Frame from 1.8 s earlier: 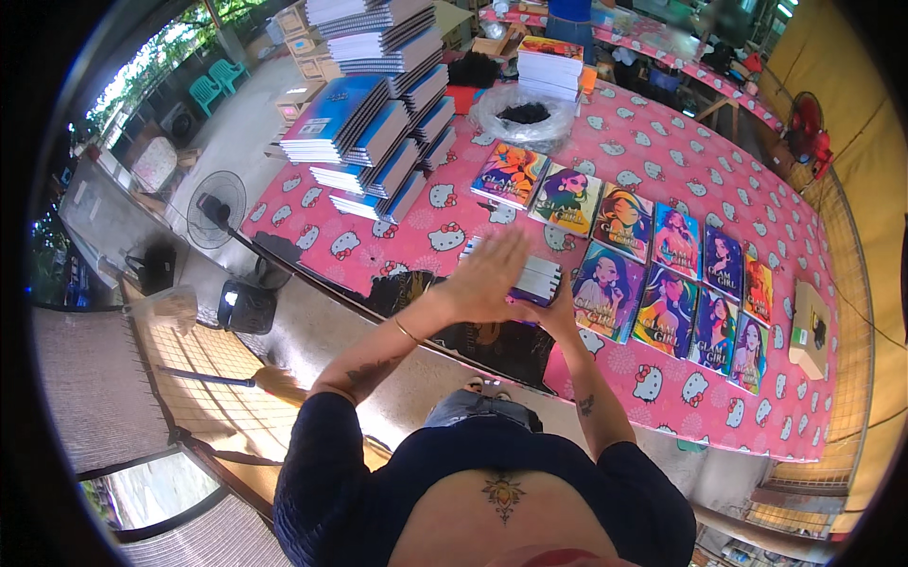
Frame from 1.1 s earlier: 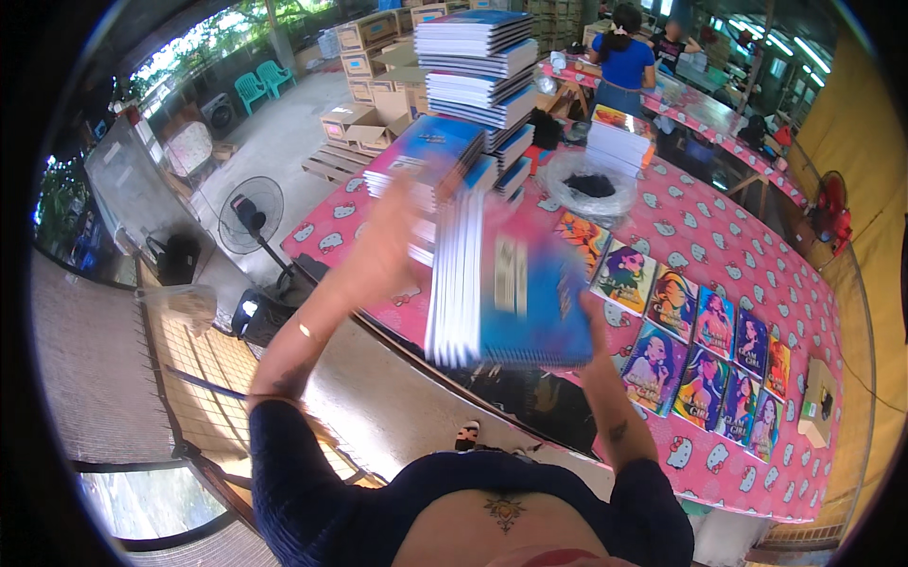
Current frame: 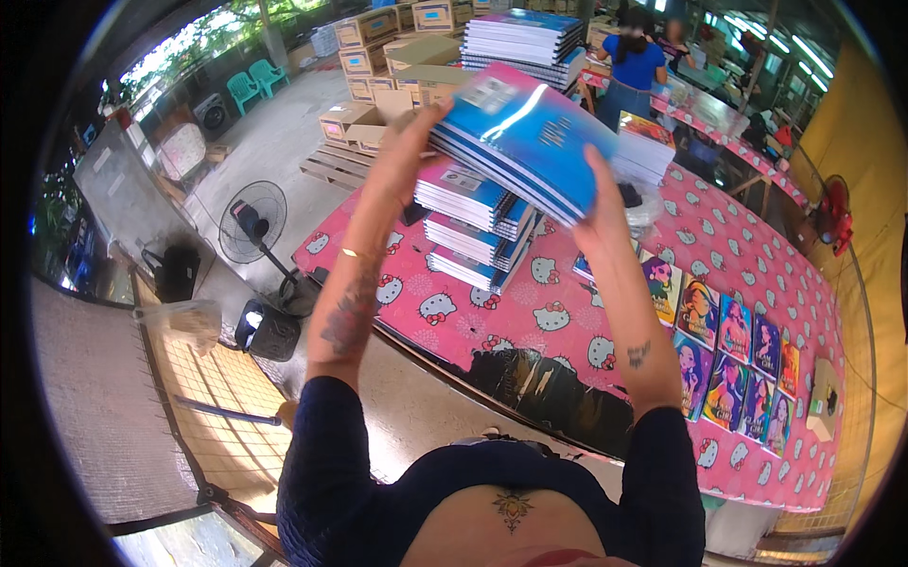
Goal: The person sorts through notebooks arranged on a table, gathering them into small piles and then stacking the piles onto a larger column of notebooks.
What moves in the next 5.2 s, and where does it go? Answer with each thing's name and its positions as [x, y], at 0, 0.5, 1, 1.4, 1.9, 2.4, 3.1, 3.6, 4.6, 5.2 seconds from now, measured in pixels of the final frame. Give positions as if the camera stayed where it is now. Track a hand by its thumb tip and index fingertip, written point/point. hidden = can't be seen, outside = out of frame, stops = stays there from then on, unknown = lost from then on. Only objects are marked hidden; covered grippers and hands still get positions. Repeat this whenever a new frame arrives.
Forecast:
bundle of spiral notebooks: [519, 139] [480, 145] stops
teal Glam Girl notebook: [756, 407] [756, 407] [756, 407] [756, 407] [670, 311] [606, 369] [606, 369] hidden hidden hidden
green and purple Glam Girl notebook: [779, 424] [779, 424] [779, 424] [786, 423] [755, 379] hidden hidden hidden hidden hidden
lilac Glam Girl notebook: [691, 376] [691, 376] [691, 376] [691, 376] [691, 376] [691, 376] [602, 279] [587, 362] hidden hidden
multicolour Glam Girl notebook: [725, 391] [725, 391] [725, 391] [725, 391] [725, 391] [728, 394] [661, 365] [626, 376] hidden hidden
orange-haired Glam Girl notebook: [614, 256] [614, 256] [614, 256] [614, 256] [614, 256] [614, 256] [614, 256] [602, 252] [579, 360] hidden
amber Glam Girl notebook: [698, 308] [698, 308] [698, 308] [698, 308] [698, 308] [698, 308] [698, 308] [698, 308] [692, 310] [596, 356]
blue and pink Glam Girl notebook: [735, 327] [735, 327] [735, 327] [735, 327] [735, 327] [735, 327] [735, 327] [735, 327] [736, 325] [621, 377]
left hand: [438, 100]/[447, 111] [411, 128]/[416, 141] [646, 367]/[656, 336] [739, 432]/[745, 426] [654, 322]/[652, 291] [660, 407]/[675, 383] [610, 344]/[622, 318] [595, 282]/[607, 264] [679, 317]/[665, 308] [580, 374]/[582, 352]
right hand: [592, 148]/[573, 145] [526, 130]/[521, 153] [704, 360]/[717, 352] [766, 424]/[772, 421] [719, 391]/[736, 370] [706, 396]/[720, 379] [679, 390]/[681, 371] [634, 307]/[635, 290] [731, 334]/[736, 320] [701, 351]/[703, 341]

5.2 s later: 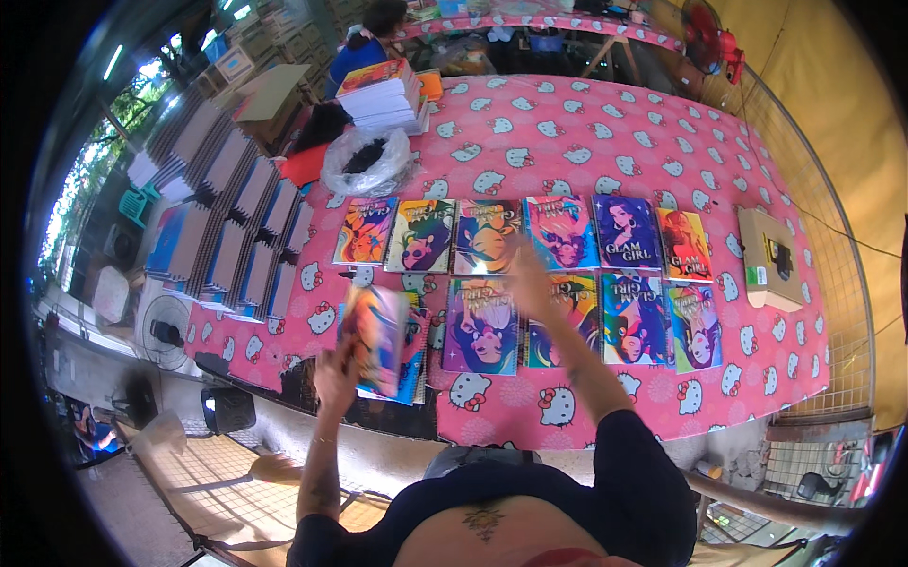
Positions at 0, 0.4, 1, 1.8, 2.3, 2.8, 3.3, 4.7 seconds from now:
bundle of spiral notebooks: hidden hidden hidden [389, 345] [363, 340] [365, 343] [376, 345] [175, 225]
dark purple Glam Girl notebook: [627, 232] [553, 238] [418, 231] [365, 345] [359, 343] hidden hidden hidden
red and yellow Glam Girl notebook: [685, 244] [685, 244] [691, 246] [400, 353] [372, 350] hidden hidden hidden
left hand: [354, 362]/[347, 341] [518, 257]/[499, 239] [391, 257]/[393, 238] [354, 330]/[353, 315] [336, 338]/[340, 307] [357, 354]/[340, 314] [361, 363]/[316, 304] [154, 281]/[138, 257]
right hand: [510, 280]/[508, 267] [597, 238]/[600, 229] [675, 257]/[677, 247] [421, 336]/[440, 315] [379, 355]/[397, 319] [369, 355]/[393, 297] [372, 360]/[392, 323] [179, 169]/[202, 166]

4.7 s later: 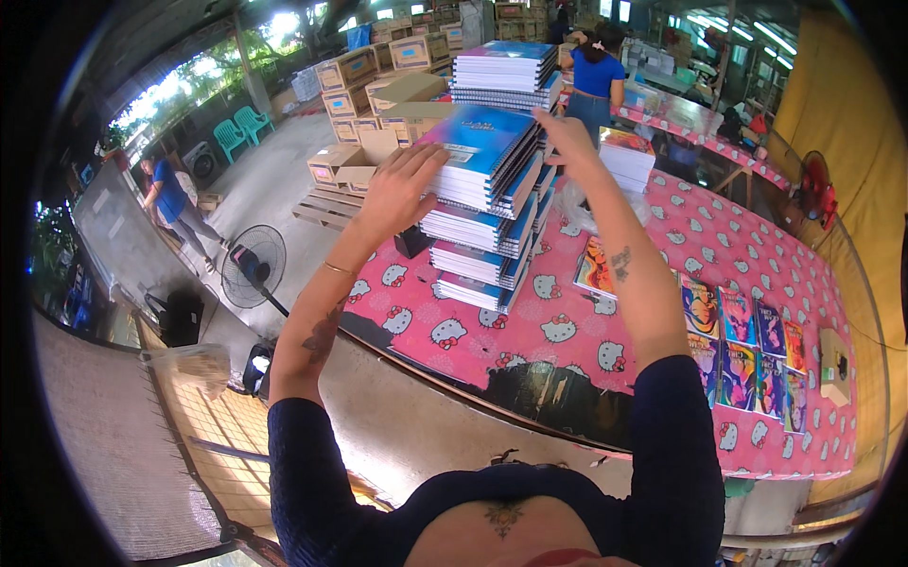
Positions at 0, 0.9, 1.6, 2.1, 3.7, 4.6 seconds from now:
teal Glam Girl notebook: [769, 384] [769, 384] [775, 383] [626, 396] hidden hidden
green and purple Glam Girl notebook: [794, 400] [794, 400] [794, 410] [704, 374] hidden hidden
orange-haired Glam Girl notebook: [596, 266] [596, 266] [596, 266] [596, 266] [594, 267] [573, 377]
left hand: [429, 194]/[445, 152] [500, 242]/[486, 210] [774, 413]/[780, 406] [675, 327]/[650, 333] [589, 293]/[607, 272] [672, 312]/[657, 305]
right hand: [535, 110]/[537, 126] [668, 329]/[679, 321] [797, 427]/[806, 418] [665, 401]/[676, 371] [673, 316]/[671, 305] [726, 336]/[738, 319]

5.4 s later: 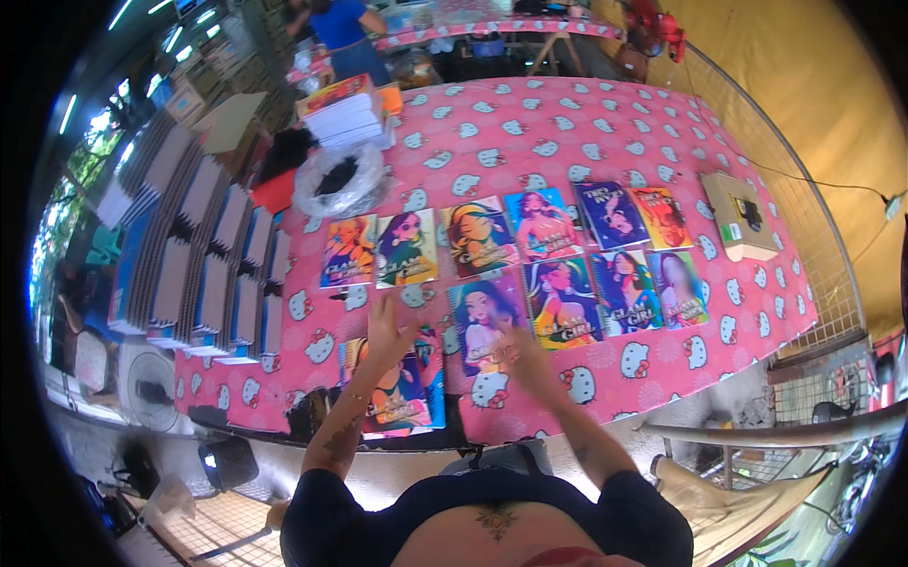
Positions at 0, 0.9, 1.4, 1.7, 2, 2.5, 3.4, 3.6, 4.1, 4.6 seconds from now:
bundle of spiral notebooks: hidden hidden [389, 386] [379, 380] [364, 390] [365, 392] [315, 440] [228, 475] [109, 263] [116, 266]
dark purple Glam Girl notebook: [611, 215] [423, 226] [381, 369] [379, 357] [369, 374] hidden hidden hidden hidden hidden
red and yellow Glam Girl notebook: [661, 217] [622, 250] [433, 382] [428, 364] [433, 366] hidden hidden hidden hidden hidden
left hand: [416, 313]/[402, 289] [348, 197]/[343, 176] [362, 355]/[337, 342] [368, 367]/[365, 354] [352, 394]/[343, 357] [366, 391]/[344, 352] [305, 443]/[277, 415] [204, 466]/[174, 448] [81, 268]/[92, 262] [95, 271]/[106, 261]
right hand: [498, 346]/[506, 320] [630, 280]/[627, 257] [438, 374]/[450, 352] [407, 375]/[415, 355] [415, 394]/[419, 351] [391, 388]/[400, 337] [398, 375]/[376, 366] [290, 333]/[268, 362] [115, 224]/[139, 215] [121, 220]/[147, 218]

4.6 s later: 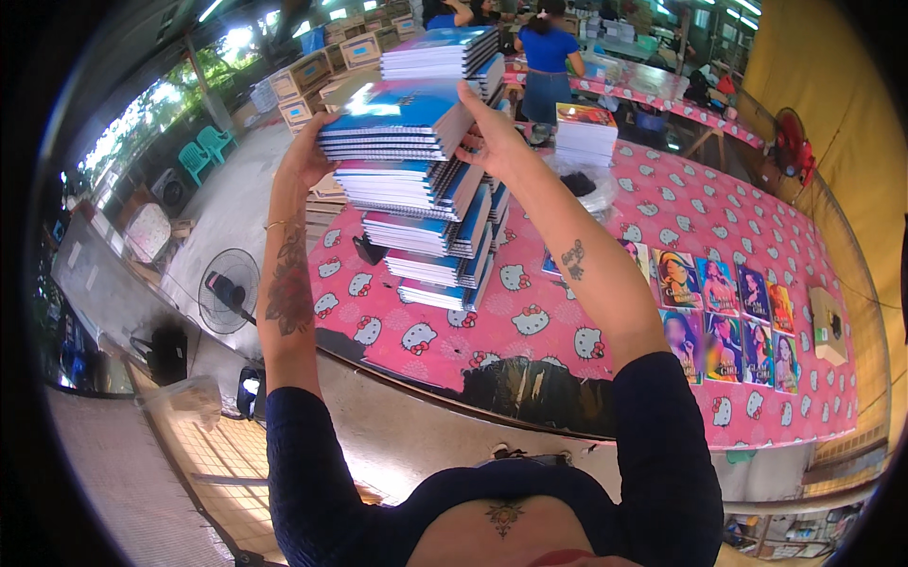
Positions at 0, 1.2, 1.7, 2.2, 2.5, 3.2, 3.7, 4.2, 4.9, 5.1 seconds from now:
teal Glam Girl notebook: [756, 353] [763, 355] [708, 310] [638, 360] [638, 360] hidden hidden hidden hidden hidden
green and purple Glam Girl notebook: [785, 363] [787, 366] [752, 363] hidden hidden hidden hidden hidden hidden hidden
lilac Glam Girl notebook: [682, 346] [682, 346] [682, 346] [682, 346] [667, 327] [616, 352] [616, 352] hidden hidden hidden
multicolour Glam Girl notebook: [722, 347] [722, 347] [722, 347] [723, 347] [727, 334] [602, 388] hidden hidden hidden hidden
orange-haired Glam Girl notebook: [570, 251] [570, 251] [570, 251] [570, 251] [570, 251] [570, 251] [535, 282] [557, 371] hidden hidden
pale yellow Glam Girl notebook: [627, 268] [627, 268] [627, 268] [627, 268] [627, 268] [627, 268] [605, 370] hidden hidden hidden
amber Glam Girl notebook: [677, 279] [677, 279] [677, 279] [677, 279] [677, 279] [677, 279] [677, 279] [684, 279] [611, 365] [655, 351]
blue and pink Glam Girl notebook: [717, 286] [717, 286] [717, 286] [717, 286] [717, 286] [717, 286] [717, 286] [719, 290] [607, 379] [607, 379]
left hand: [331, 112]/[344, 115] [746, 370]/[745, 350] [681, 325]/[674, 303] [636, 357]/[626, 338] [646, 341]/[629, 323] [548, 268]/[532, 255] [546, 319]/[538, 281] [666, 298]/[652, 281] [555, 376]/[554, 349] [639, 314]/[635, 293]
right hand: [462, 86]/[462, 109] [781, 386]/[788, 378] [755, 387]/[759, 373] [701, 357]/[709, 340] [730, 361]/[735, 337] [597, 293]/[609, 270] [634, 357]/[625, 350] [701, 303]/[708, 288] [678, 328]/[676, 315] [731, 312]/[742, 301]

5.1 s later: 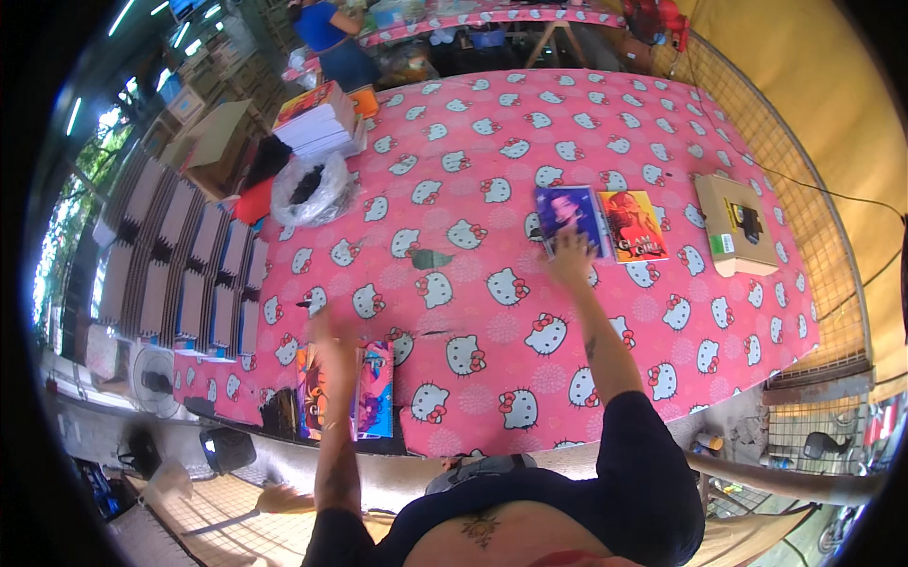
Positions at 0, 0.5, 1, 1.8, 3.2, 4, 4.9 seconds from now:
bundle of spiral notebooks: hidden hidden [346, 399] [310, 400] [161, 440] [78, 319] [78, 320]
dark purple Glam Girl notebook: [569, 221] [433, 270] [325, 394] [317, 410] hidden hidden hidden
red and yellow Glam Girl notebook: [631, 225] [591, 220] [374, 390] hidden hidden hidden hidden
left hand: [351, 328]/[337, 308] [414, 278]/[392, 264] [314, 386]/[290, 374] [307, 411]/[294, 375] [140, 454]/[114, 448] [92, 342]/[74, 323] [98, 347]/[67, 342]
right hand: [529, 255]/[550, 231] [592, 234]/[594, 217] [406, 384]/[393, 363] [341, 418]/[349, 369] [232, 343]/[227, 351] [98, 234]/[122, 221] [149, 256]/[164, 246]

